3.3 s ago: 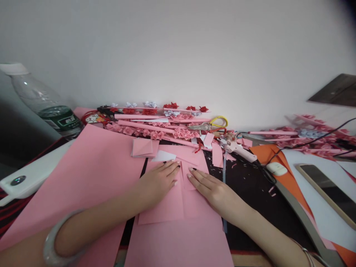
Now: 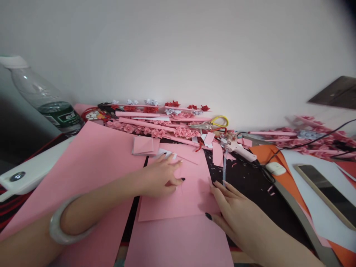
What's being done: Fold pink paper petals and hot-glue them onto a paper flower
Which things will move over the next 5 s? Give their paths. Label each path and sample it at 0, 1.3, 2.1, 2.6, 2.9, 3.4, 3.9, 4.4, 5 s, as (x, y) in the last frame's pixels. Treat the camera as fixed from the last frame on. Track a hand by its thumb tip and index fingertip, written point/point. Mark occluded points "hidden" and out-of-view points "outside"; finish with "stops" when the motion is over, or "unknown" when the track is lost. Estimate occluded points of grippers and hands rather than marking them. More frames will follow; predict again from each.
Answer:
left hand: (174, 185)/(183, 186) (161, 166)/(161, 147) (165, 186)/(180, 176) (176, 194)/(183, 180) (175, 194)/(182, 182) (174, 193)/(185, 181) (173, 198)/(180, 179) (174, 197)/(182, 179) (174, 197)/(179, 173)
right hand: (215, 209)/(210, 191) (195, 180)/(187, 166) (194, 181)/(184, 168) (194, 181)/(184, 169) (193, 180)/(184, 168) (190, 180)/(177, 163) (192, 178)/(182, 155) (190, 179)/(179, 158) (189, 180)/(176, 164)

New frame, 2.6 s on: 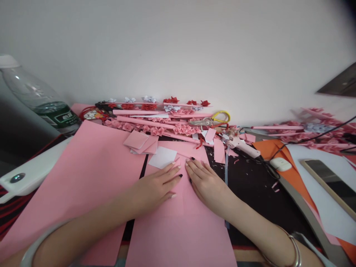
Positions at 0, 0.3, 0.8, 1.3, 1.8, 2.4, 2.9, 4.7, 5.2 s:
folded pink paper sheet: (181, 193) (181, 193) (182, 192) (182, 192) (181, 192) (182, 192) (181, 192) (180, 192) (193, 201)
left hand: (176, 193)/(183, 178) (176, 192)/(183, 180) (175, 191)/(185, 179) (174, 196)/(181, 177) (174, 195)/(182, 177) (175, 196)/(179, 172) (169, 186)/(177, 175) (162, 192)/(163, 193) (180, 206)/(184, 218)
right hand: (195, 179)/(185, 167) (194, 178)/(184, 166) (191, 178)/(177, 161) (192, 176)/(182, 153) (191, 177)/(179, 156) (190, 178)/(176, 162) (190, 178)/(176, 163) (196, 179)/(198, 176) (200, 174)/(198, 179)

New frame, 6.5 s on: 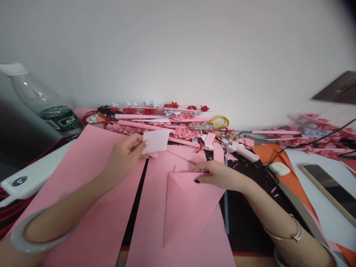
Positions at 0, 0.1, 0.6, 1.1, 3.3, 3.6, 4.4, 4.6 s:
folded pink paper sheet: (189, 206) (190, 205) (189, 208) (189, 208) (189, 208) (189, 204) (181, 197) (182, 195)
small white paper square: (155, 142) (154, 139) (179, 164) (179, 163) hidden hidden hidden hidden
stack of small pink paper squares: (147, 154) (147, 154) (147, 154) (142, 147) hidden (127, 148) (123, 146) (123, 146)
right hand: (198, 179)/(199, 180) (198, 175)/(198, 175) (183, 165)/(184, 171) (184, 163)/(185, 163) (200, 155)/(195, 155) (197, 171)/(198, 162) (199, 166)/(197, 168) (190, 160)/(183, 160)

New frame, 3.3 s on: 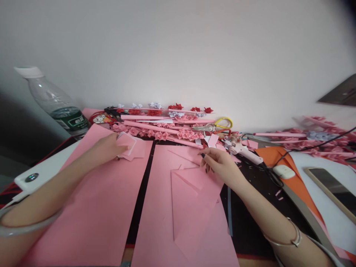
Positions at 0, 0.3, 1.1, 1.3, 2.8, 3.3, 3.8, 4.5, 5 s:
folded pink paper sheet: (193, 205) (193, 204) (186, 197) (186, 195) (187, 194) (184, 193) (179, 194) (177, 198) (176, 198)
right hand: (204, 156)/(199, 156) (201, 172)/(202, 163) (203, 167)/(201, 169) (194, 160)/(187, 161) (203, 173)/(210, 176) (199, 167)/(193, 168) (201, 177)/(187, 166) (202, 186)/(186, 171) (202, 192)/(185, 175)

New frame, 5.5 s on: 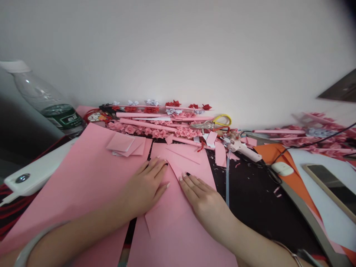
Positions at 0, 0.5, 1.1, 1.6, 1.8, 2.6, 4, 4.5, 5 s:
left hand: (166, 182)/(169, 165) (167, 182)/(170, 166) (167, 182)/(171, 166) (166, 181)/(170, 165) (164, 175)/(169, 165) (166, 179)/(175, 167) (167, 179)/(176, 170) stops
right hand: (191, 193)/(179, 180) (192, 192)/(180, 179) (193, 192)/(180, 180) (192, 193)/(179, 180) (192, 193)/(180, 180) (192, 198)/(180, 182) (178, 202)/(178, 175) (176, 198)/(177, 172) (199, 220)/(196, 185)

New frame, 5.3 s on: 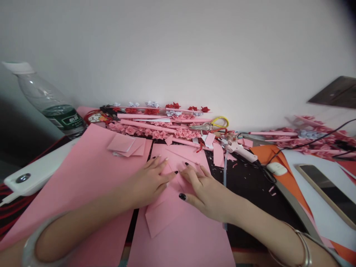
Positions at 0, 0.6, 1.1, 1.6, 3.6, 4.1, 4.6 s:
folded pink paper sheet: (171, 199) (172, 197) (173, 197) (180, 186) (176, 171) stops
left hand: (166, 181)/(176, 173) (166, 183)/(171, 180) (168, 180)/(178, 170) (169, 175)/(165, 180) (151, 197)/(164, 193) (152, 197)/(165, 191) (156, 196)/(167, 184)
right hand: (184, 196)/(180, 172) (176, 172)/(174, 163) (189, 180)/(198, 182) (196, 158)/(191, 156) (187, 169)/(189, 173) (187, 166)/(193, 168) (188, 165)/(192, 167)

